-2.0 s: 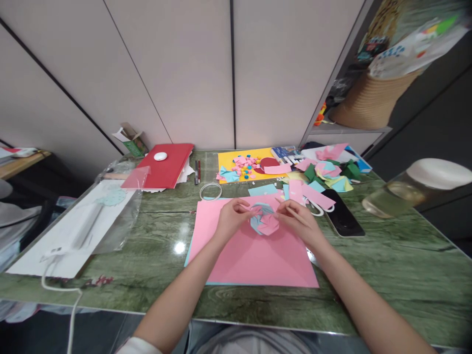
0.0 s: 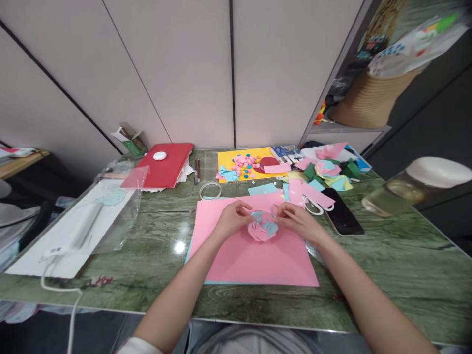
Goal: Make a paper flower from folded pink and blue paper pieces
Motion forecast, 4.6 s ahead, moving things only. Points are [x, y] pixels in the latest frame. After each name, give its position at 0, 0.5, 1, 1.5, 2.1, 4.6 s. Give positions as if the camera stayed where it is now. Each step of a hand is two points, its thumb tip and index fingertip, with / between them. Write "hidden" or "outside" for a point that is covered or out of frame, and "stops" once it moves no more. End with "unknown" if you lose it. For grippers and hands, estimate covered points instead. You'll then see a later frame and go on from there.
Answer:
pink and blue paper flower: [263, 225] [262, 224] [261, 221] [261, 221] [260, 221] [302, 184]
thin wooden stick: hidden hidden [282, 207] [283, 208] [284, 210] [312, 206]
left hand: [255, 218]/[252, 211] [256, 217]/[252, 209] [253, 214]/[249, 209] [251, 215]/[251, 212] [249, 216]/[252, 213] [234, 323]/[255, 291]
right hand: [275, 219]/[281, 218] [276, 220]/[281, 217] [275, 217]/[283, 214] [274, 218]/[282, 216] [273, 218]/[281, 217] [319, 193]/[309, 190]

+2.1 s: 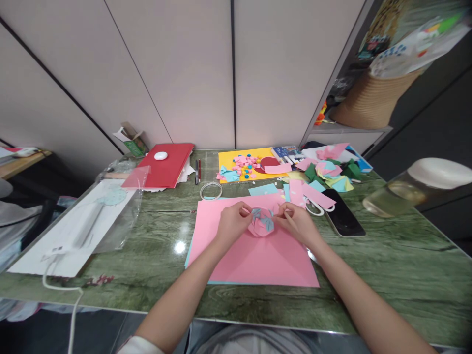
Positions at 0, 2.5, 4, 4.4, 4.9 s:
pink and blue paper flower: [261, 221] [306, 183] [295, 183] [293, 182] [292, 179]
thin wooden stick: [285, 210] [315, 206] [327, 178] [315, 177] [314, 181]
left hand: [250, 216]/[252, 213] [236, 323]/[256, 292] [224, 209]/[223, 205] [223, 208]/[221, 204] [217, 205]/[217, 199]
right hand: [274, 218]/[281, 217] [320, 194]/[309, 191] [328, 192]/[321, 184] [309, 193]/[307, 186] [294, 211]/[306, 216]

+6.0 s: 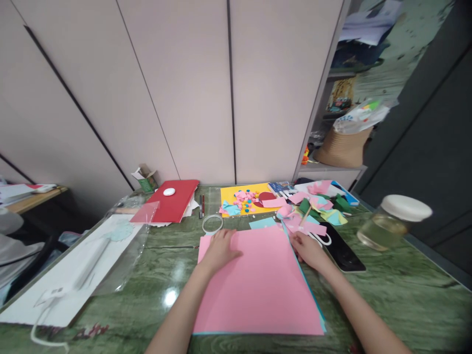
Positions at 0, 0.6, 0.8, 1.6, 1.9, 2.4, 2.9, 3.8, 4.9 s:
stack of colored paper with pink top sheet: [255, 277] [255, 282] [254, 283] [255, 282] [255, 282] [255, 282] [255, 283] [255, 284] [253, 291]
pale yellow paper sheet: hidden [273, 241] [272, 242] [271, 241] [270, 241] [270, 241] [269, 244] [275, 245] [287, 251]
left hand: [241, 254]/[237, 230] [257, 247]/[258, 255] [258, 247]/[258, 246] [258, 251]/[260, 244] [259, 251]/[260, 243] [259, 251]/[261, 242] [262, 257]/[261, 247] [252, 242]/[245, 222] [245, 244]/[246, 247]
right hand: [291, 239]/[292, 244] [274, 264]/[266, 252] [273, 270]/[265, 258] [267, 265]/[263, 249] [267, 264]/[263, 248] [267, 264]/[263, 248] [270, 252]/[268, 246] [277, 255]/[267, 238] [298, 235]/[288, 231]

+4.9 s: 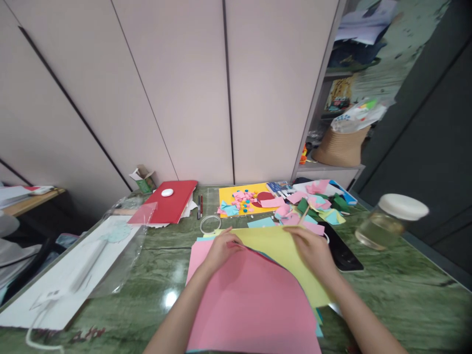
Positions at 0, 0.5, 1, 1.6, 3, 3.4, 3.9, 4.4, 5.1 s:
stack of colored paper with pink top sheet: [250, 292] [249, 283] [255, 285] [249, 295] [243, 276] [216, 292] stops
pale yellow paper sheet: [284, 251] [326, 204] [284, 236] [272, 249] [213, 212] [255, 258] [263, 254] stops
left hand: [242, 245]/[244, 248] [247, 242]/[250, 240] [244, 223]/[243, 213] [226, 230]/[248, 237] [204, 221]/[213, 218] [239, 246]/[243, 251] [250, 250]/[249, 243] [249, 251]/[246, 235] [246, 250]/[247, 236]
right hand: [295, 235]/[285, 231] [352, 218]/[365, 208] [313, 226]/[311, 215] [308, 218]/[304, 210] [263, 263]/[258, 242] [275, 238]/[262, 232] [268, 253]/[272, 226] [271, 250]/[270, 231] [278, 240]/[273, 227]

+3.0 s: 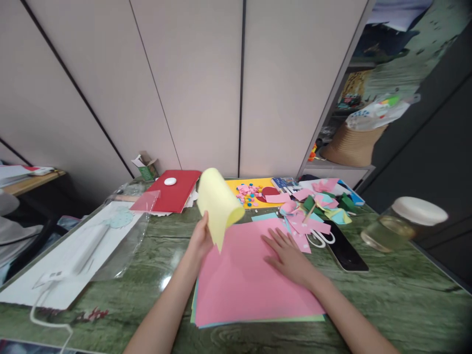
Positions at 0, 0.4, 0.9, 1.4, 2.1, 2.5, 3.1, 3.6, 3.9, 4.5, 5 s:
stack of colored paper with pink top sheet: [253, 271] [236, 291] stops
pale yellow paper sheet: [218, 204] [260, 252] [270, 250] [268, 252] [268, 251] [269, 246] [271, 247] [271, 248] [269, 252] [252, 275] [255, 267]
left hand: [209, 213]/[218, 210] [246, 240]/[249, 245] [257, 245]/[255, 238] [256, 246]/[252, 229] [253, 244]/[254, 231] [252, 243]/[253, 227] [251, 243]/[250, 224] [251, 243]/[256, 231] [248, 244]/[256, 232] [254, 247]/[269, 254] [249, 280]/[255, 259]
right hand: [267, 258]/[263, 237] [282, 235]/[268, 227] [276, 249]/[280, 222] [280, 247]/[277, 227] [287, 237]/[281, 223] [288, 237]/[284, 225] [289, 237]/[285, 225] [289, 237]/[285, 224] [286, 242]/[282, 226] [269, 278]/[260, 258] [266, 278]/[258, 254]

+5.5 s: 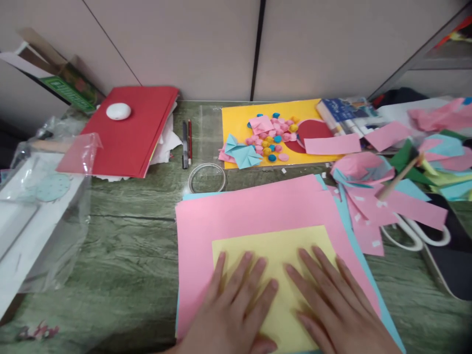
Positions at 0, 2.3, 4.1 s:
left hand: [267, 338]/[278, 286] [264, 329]/[276, 285] [262, 318]/[277, 287]

